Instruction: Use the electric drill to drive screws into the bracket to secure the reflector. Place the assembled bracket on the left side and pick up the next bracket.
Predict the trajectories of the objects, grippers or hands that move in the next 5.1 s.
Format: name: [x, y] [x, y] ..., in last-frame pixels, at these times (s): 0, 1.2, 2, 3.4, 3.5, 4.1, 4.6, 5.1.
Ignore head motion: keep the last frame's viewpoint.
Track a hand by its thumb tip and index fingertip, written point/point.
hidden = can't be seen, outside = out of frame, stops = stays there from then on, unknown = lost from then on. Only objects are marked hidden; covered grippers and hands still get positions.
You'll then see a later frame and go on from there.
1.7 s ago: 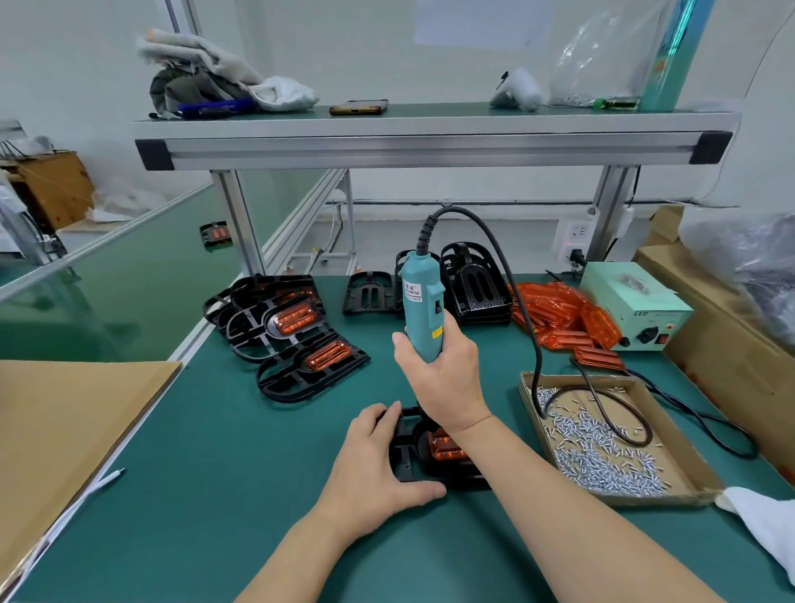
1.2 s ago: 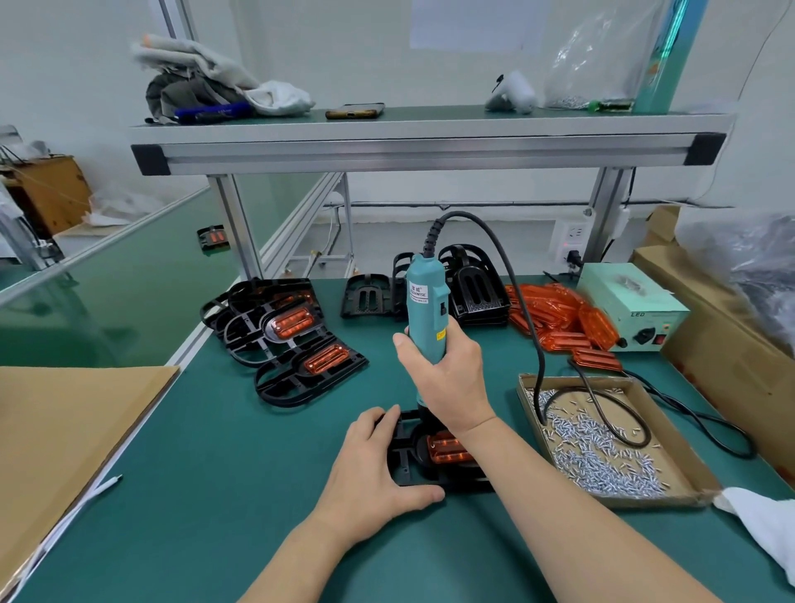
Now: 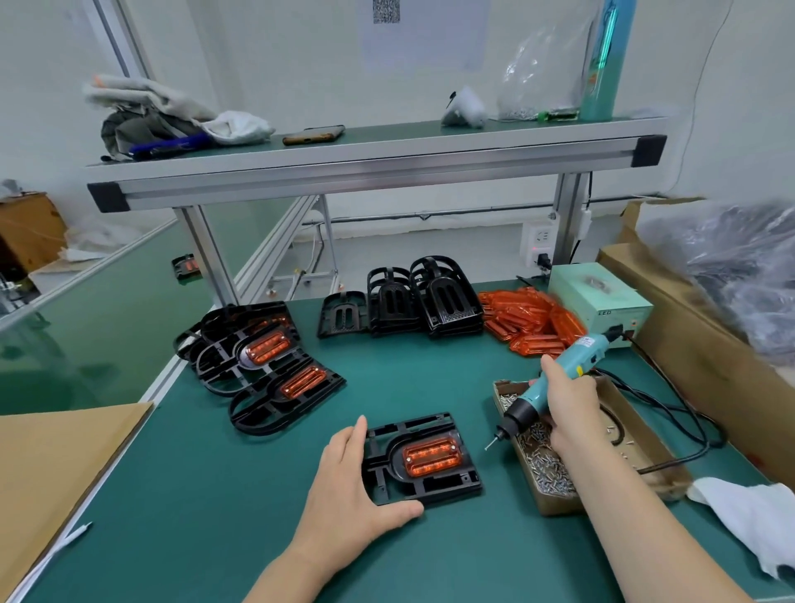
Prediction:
teal electric screwdriver: [553, 383] [543, 393] stops
black bracket with orange reflector: [410, 463] [303, 388] [269, 371] [279, 384] stops
left hand: [422, 503]/[357, 408] [322, 412]/[248, 368] [282, 402]/[219, 358] [298, 407]/[243, 359] [296, 401]/[249, 362] [298, 356]/[276, 336] [324, 329]/[318, 317] [328, 323]/[338, 311]
right hand: [543, 354]/[554, 371] [536, 361]/[551, 386] [536, 361]/[549, 387] [534, 360]/[547, 389] [534, 360]/[547, 389] [533, 361]/[546, 391] [522, 360]/[540, 392] [529, 364]/[544, 395]

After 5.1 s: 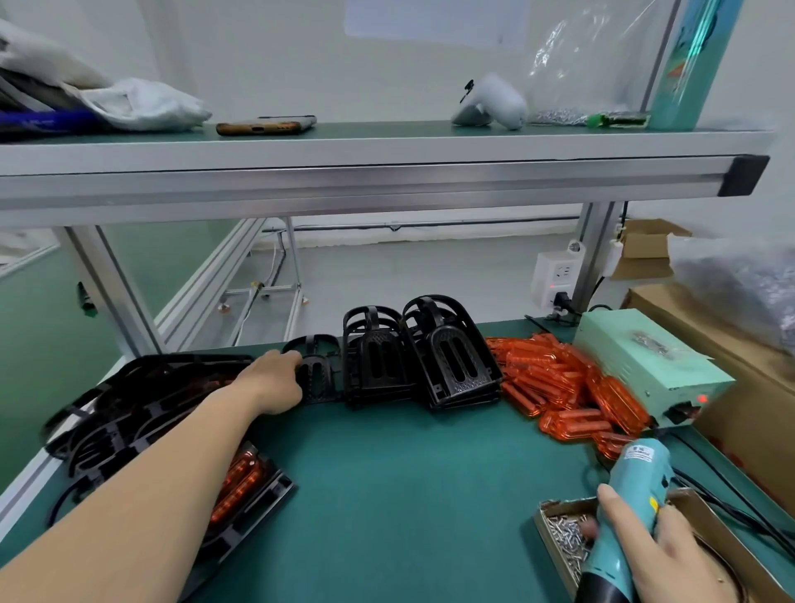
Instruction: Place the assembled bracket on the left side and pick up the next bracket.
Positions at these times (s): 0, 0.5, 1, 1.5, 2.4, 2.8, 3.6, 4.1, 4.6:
teal electric screwdriver: [621, 531] [621, 529] [619, 531] [611, 535] [601, 528] [601, 527] [608, 533] [628, 563] [642, 586]
black plastic bracket: [314, 368] [312, 372] [310, 377] [283, 405] outside outside outside outside outside
left hand: [288, 387]/[302, 366] [300, 390]/[290, 383] [289, 375]/[288, 370] [275, 356]/[286, 358] outside [529, 588]/[490, 575] outside/[411, 532] outside/[403, 549] outside
right hand: [589, 477]/[612, 524] [593, 478]/[611, 508] [586, 479]/[609, 514] [590, 477]/[605, 510] [592, 471]/[606, 504] [592, 471]/[606, 501] [588, 466]/[607, 506] [605, 493]/[666, 490] [517, 378]/[532, 334]

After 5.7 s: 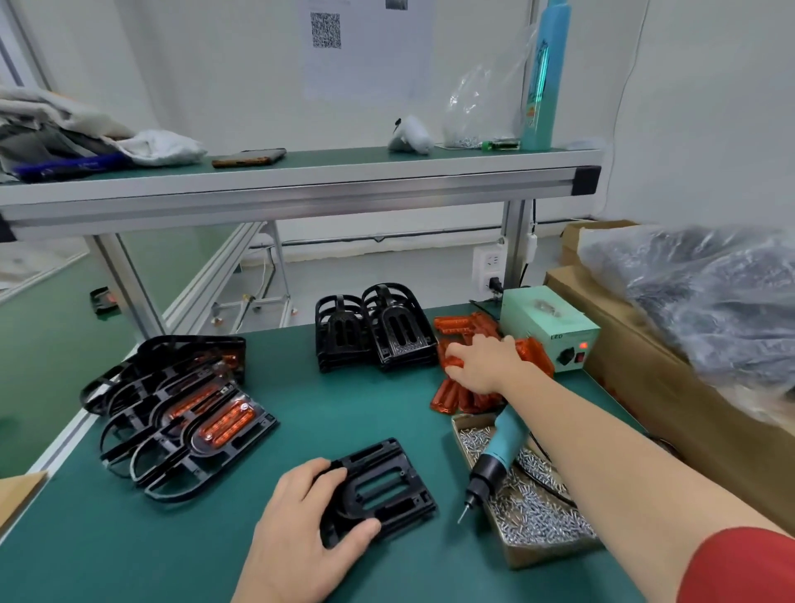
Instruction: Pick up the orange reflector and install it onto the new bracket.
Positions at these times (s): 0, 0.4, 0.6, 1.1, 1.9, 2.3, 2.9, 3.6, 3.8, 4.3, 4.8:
black plastic bracket: [366, 495] [366, 498] [367, 499] [363, 506] [366, 522] stops
orange reflector: hidden hidden hidden [453, 377] [423, 414] [406, 423] [396, 447] [379, 468] [386, 495] [380, 517] [386, 516]
left hand: [375, 523]/[349, 473] [372, 520]/[346, 474] [376, 521]/[351, 474] [376, 525]/[353, 469] [367, 544]/[355, 459] [369, 476]/[358, 430] [383, 450]/[381, 403] [372, 472]/[369, 432] [372, 508]/[368, 445] [353, 488]/[358, 489] [389, 499]/[387, 501]
right hand: [447, 364]/[450, 354] [455, 371]/[456, 366] [457, 373]/[453, 368] [460, 378]/[450, 370] [410, 391]/[406, 387] [394, 398]/[398, 403] [385, 414]/[389, 417] [390, 442]/[390, 442] [395, 469]/[391, 466] [386, 483]/[391, 477] [471, 382]/[491, 393]

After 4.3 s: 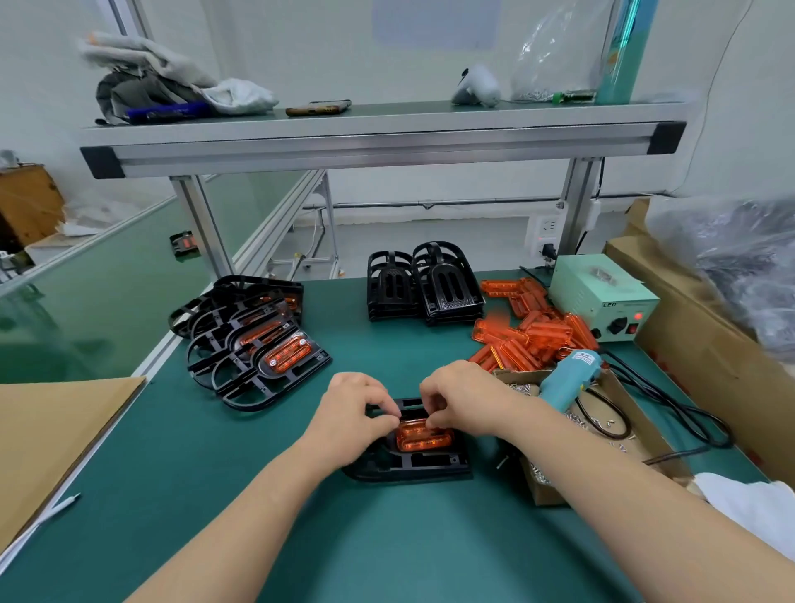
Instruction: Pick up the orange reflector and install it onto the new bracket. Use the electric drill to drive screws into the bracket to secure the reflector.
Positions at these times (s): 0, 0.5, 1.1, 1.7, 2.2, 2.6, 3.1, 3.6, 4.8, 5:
teal electric screwdriver: [553, 403] [553, 403] [556, 399] [629, 351] [604, 356] [591, 359] [567, 343] [554, 337] [549, 340] [549, 340]
small silver screw: hidden hidden hidden hidden hidden hidden [468, 405] [453, 402] [442, 402] [444, 402]
left hand: [397, 417]/[401, 418] [428, 432]/[426, 432] [428, 433]/[425, 432] [559, 472]/[589, 461] [539, 433]/[543, 436] [530, 402]/[540, 394] [456, 412]/[461, 404] [447, 415]/[444, 404] [436, 415]/[431, 406] [437, 417]/[435, 407]
right hand: [426, 418]/[431, 413] [516, 336]/[535, 348] [546, 364]/[563, 385] [617, 301]/[586, 321] [591, 307]/[562, 328] [574, 310]/[560, 326] [540, 306]/[549, 315] [529, 303]/[543, 309] stops

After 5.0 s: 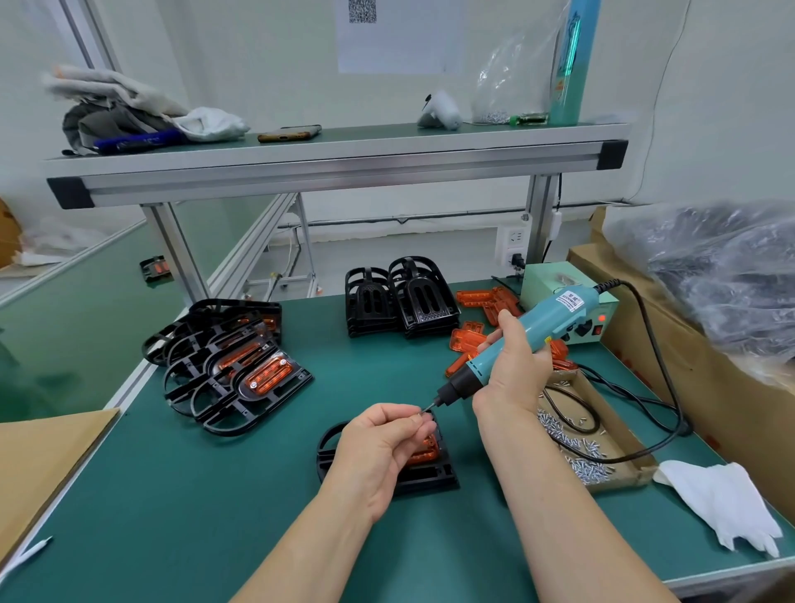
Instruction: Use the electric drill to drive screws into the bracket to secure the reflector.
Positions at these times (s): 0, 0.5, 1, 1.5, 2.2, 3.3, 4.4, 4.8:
teal electric screwdriver: [518, 346] [522, 349] [515, 363] [523, 337] [474, 338] [427, 347] [543, 320] [559, 364]
left hand: [420, 427]/[417, 417] [426, 423]/[424, 414] [427, 423]/[429, 410] [432, 476]/[394, 388] [428, 483]/[398, 402] [429, 479]/[402, 405] [428, 482]/[397, 403] [453, 463]/[410, 396]
right hand: [499, 313]/[513, 318] [503, 317]/[518, 324] [497, 334]/[508, 338] [497, 309]/[510, 316] [442, 317]/[457, 327] [396, 347]/[412, 353] [524, 284]/[531, 302] [562, 335]/[553, 346]

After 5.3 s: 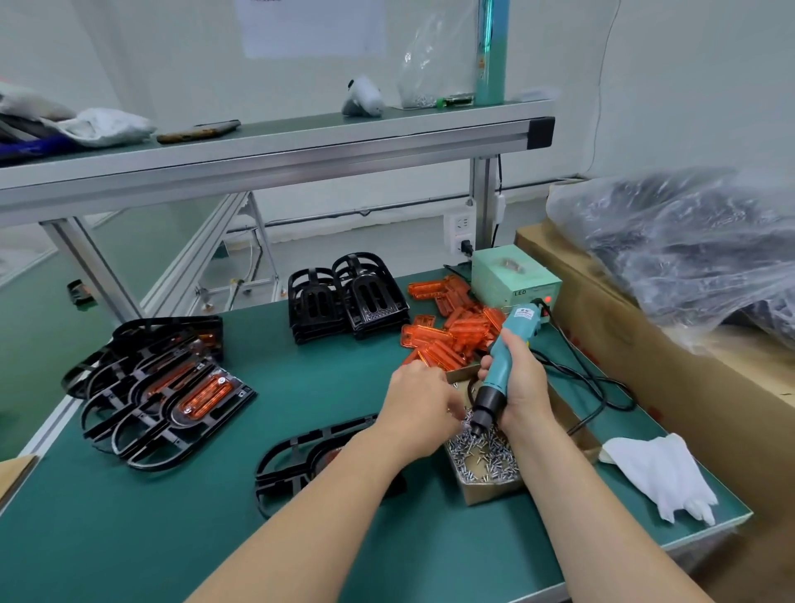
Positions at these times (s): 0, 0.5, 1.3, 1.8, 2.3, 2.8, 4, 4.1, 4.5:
teal electric screwdriver: [504, 366] [510, 365] [465, 337] [444, 335] [408, 334] [378, 341] [297, 352] [292, 356] [284, 359]
small silver screw: hidden hidden [394, 428] [374, 434] hidden hidden hidden hidden hidden
left hand: [465, 414]/[466, 410] [460, 413]/[467, 408] [388, 443]/[391, 412] [374, 445]/[369, 409] [354, 447]/[353, 403] [345, 449]/[328, 402] [337, 503]/[287, 421] stops
right hand: [496, 330]/[489, 342] [503, 328]/[495, 343] [452, 302]/[460, 317] [425, 302]/[432, 312] [374, 315]/[393, 322] [344, 325]/[366, 330] [264, 354]/[288, 356] [259, 358]/[283, 362] [257, 366]/[278, 367]

